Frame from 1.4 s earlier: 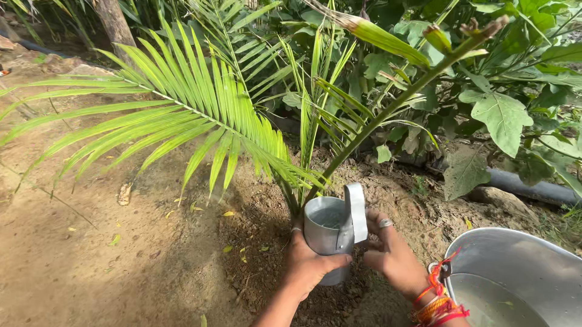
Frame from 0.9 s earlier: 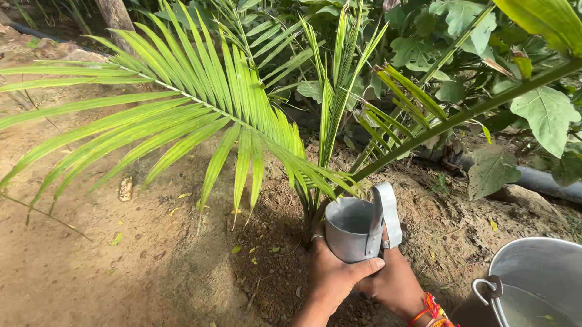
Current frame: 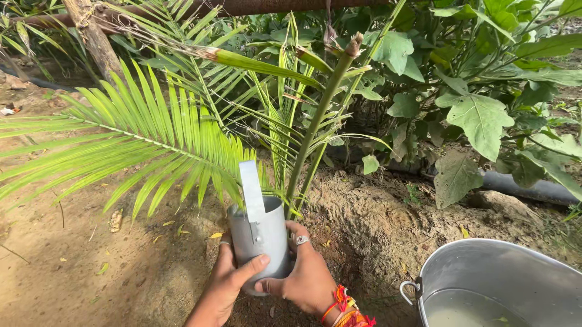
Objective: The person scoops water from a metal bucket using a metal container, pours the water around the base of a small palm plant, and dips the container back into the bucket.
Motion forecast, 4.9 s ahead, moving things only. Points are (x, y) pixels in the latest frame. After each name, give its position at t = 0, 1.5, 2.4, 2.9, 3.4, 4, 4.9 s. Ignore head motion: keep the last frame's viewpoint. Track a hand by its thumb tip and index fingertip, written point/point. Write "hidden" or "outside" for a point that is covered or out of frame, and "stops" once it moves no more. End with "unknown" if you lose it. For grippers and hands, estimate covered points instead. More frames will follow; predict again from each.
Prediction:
metal mug with long strap handle: (260, 241) (282, 279) (277, 281) (298, 271) (295, 265) (308, 269) (311, 272)
left hand: (263, 259)/(243, 228) (300, 289)/(282, 274) (292, 290)/(287, 276) (316, 286)/(289, 261) (319, 280)/(281, 255) (324, 279)/(303, 263) (327, 280)/(313, 268)
right hand: (259, 291)/(283, 225) (284, 251)/(300, 232) (276, 252)/(286, 226) (300, 239)/(305, 215) (307, 237)/(304, 220) (300, 239)/(303, 219) (300, 237)/(304, 219)

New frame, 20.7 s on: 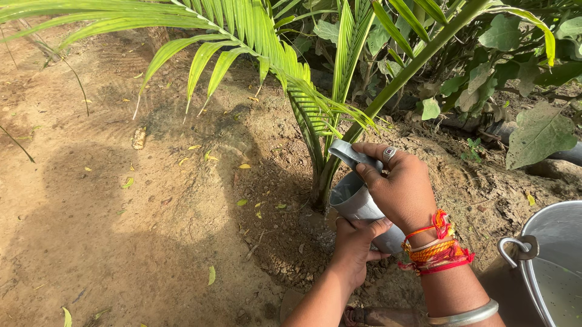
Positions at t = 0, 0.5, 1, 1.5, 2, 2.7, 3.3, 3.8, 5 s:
left hand: (388, 220)/(363, 210) (388, 221)/(366, 209) (388, 221)/(370, 211) (387, 222)/(370, 211) (387, 222)/(363, 209) (388, 221)/(363, 209) (388, 220)/(372, 208) (389, 220)/(379, 212) (389, 220)/(380, 211)

